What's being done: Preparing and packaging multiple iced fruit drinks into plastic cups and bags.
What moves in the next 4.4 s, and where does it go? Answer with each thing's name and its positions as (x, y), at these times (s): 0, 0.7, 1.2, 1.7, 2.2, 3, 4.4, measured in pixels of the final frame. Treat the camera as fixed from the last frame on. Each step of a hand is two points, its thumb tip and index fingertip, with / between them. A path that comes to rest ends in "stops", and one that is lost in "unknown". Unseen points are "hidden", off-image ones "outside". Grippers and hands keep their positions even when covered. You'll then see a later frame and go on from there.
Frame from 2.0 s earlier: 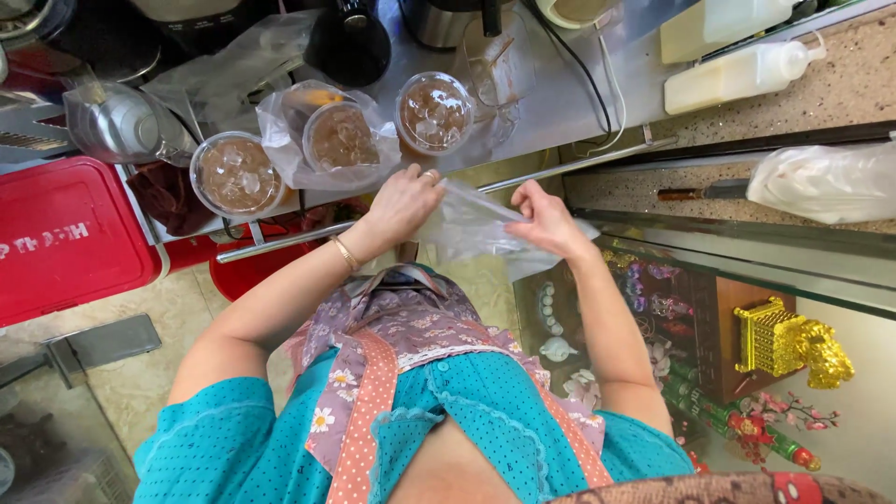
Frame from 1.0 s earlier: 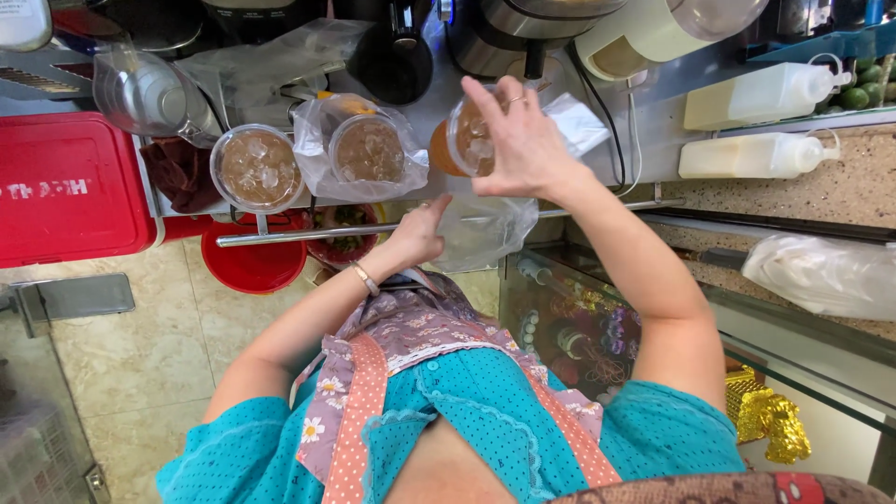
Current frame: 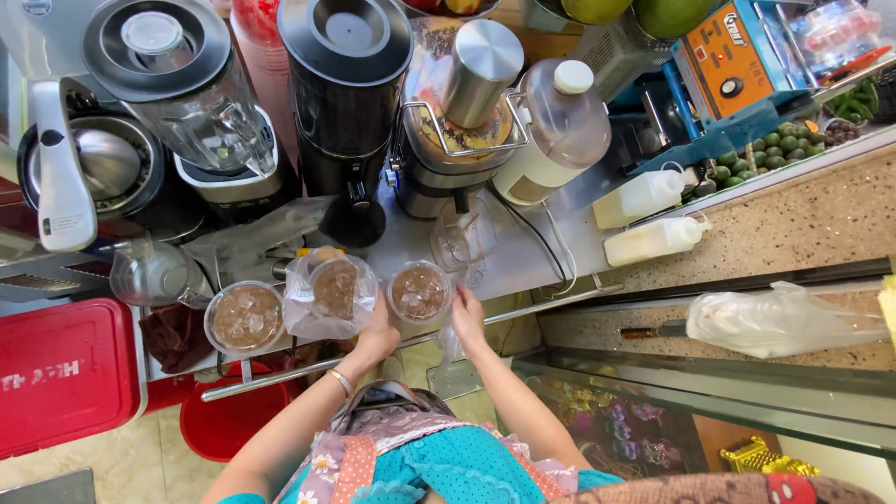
lidded plastic cup of iced drink: (419, 293) (421, 276) (426, 288) (419, 254) stops
clear plastic carry bag: (417, 305) (431, 286) (435, 273) (428, 249) (426, 240) stops
clear plastic carry bag: (451, 340) (462, 302) (466, 286) (470, 269) (438, 318) (435, 319) (240, 453)
left hand: (388, 326)/(382, 281) (399, 300)/(390, 252) (406, 280)/(401, 226) (388, 250)/(389, 206) (430, 279)/(426, 282) (413, 328)/(414, 323) (214, 460)/(226, 440)
right hand: (453, 291)/(454, 282) (465, 263)/(462, 266) (470, 229)/(468, 236) (477, 212)/(477, 212) (494, 285)/(489, 269) (475, 325)/(472, 323) (236, 371)/(199, 294)

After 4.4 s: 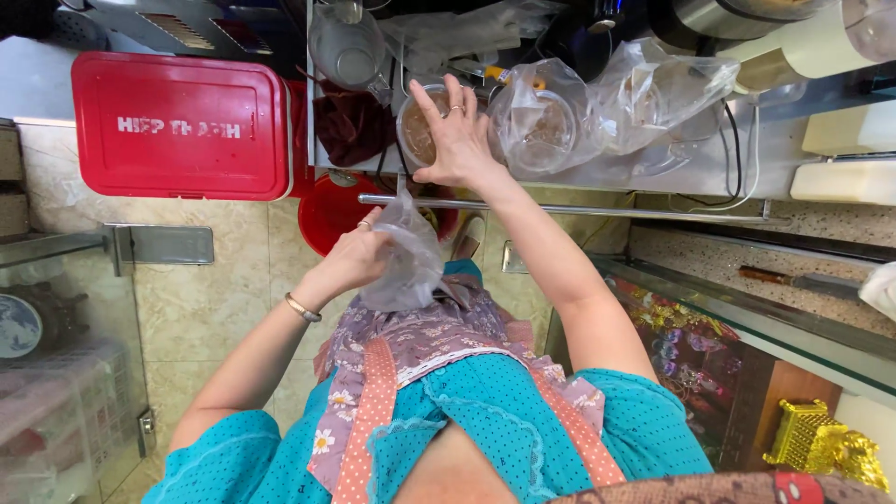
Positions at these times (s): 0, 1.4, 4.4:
clear plastic carry bag: (403, 256) (429, 150) (421, 129)
left hand: (383, 254)/(392, 241) (399, 164)/(405, 85) outside
right hand: (420, 178)/(413, 81) (418, 169)/(477, 124) unknown

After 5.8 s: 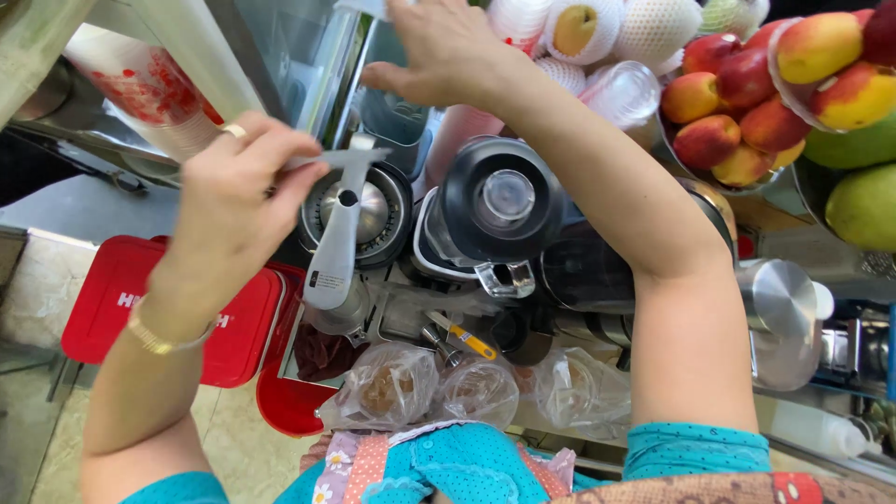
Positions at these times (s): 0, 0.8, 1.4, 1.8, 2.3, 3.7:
lidded plastic cup of iced drink: (479, 395) (479, 395) (479, 395) (477, 383) (483, 414) (468, 382)
clear plastic carry bag: (476, 395) (476, 395) (476, 395) (468, 387) (472, 424) (471, 380)
wrapped drinking straws: (333, 160) (538, 482) hidden hidden hidden hidden
translucent plastic box lid: (364, 7) hidden hidden hidden hidden (434, 93)
left hand: (318, 165)/(307, 151) (360, 423)/(330, 371) (328, 445)/(325, 407) (447, 414)/(428, 396) (431, 448)/(425, 438) (615, 420)/(610, 405)
right hand: (369, 78)/(391, 17) (480, 474)/(490, 455) (412, 490)/(420, 488) outside (459, 492)/(488, 450) (594, 420)/(588, 401)

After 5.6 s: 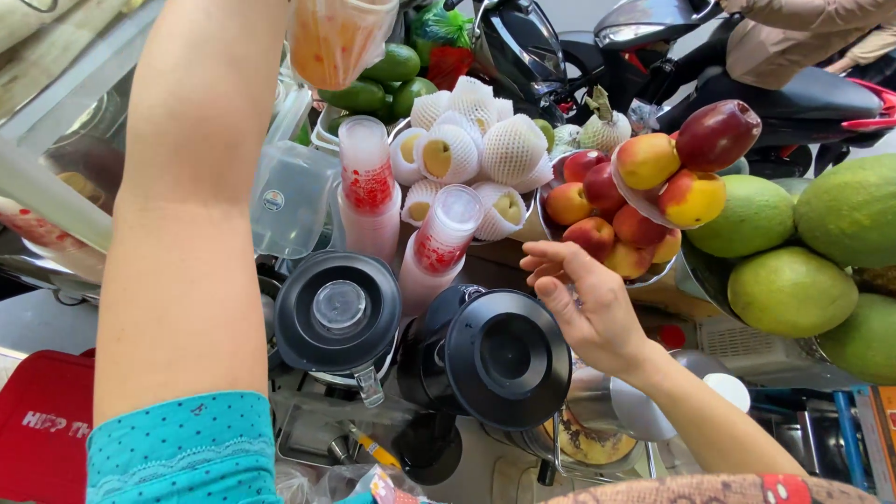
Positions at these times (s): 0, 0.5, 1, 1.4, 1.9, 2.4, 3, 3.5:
lidded plastic cup of iced drink: (362, 492) (362, 492) (362, 492) outside outside outside stops
clear plastic carry bag: (367, 491) (367, 491) (367, 491) (362, 503) outside outside outside outside
right hand: (543, 278)/(535, 245) (517, 298)/(510, 266) (568, 421)/(591, 378) outside/(373, 494) outside outside outside outside

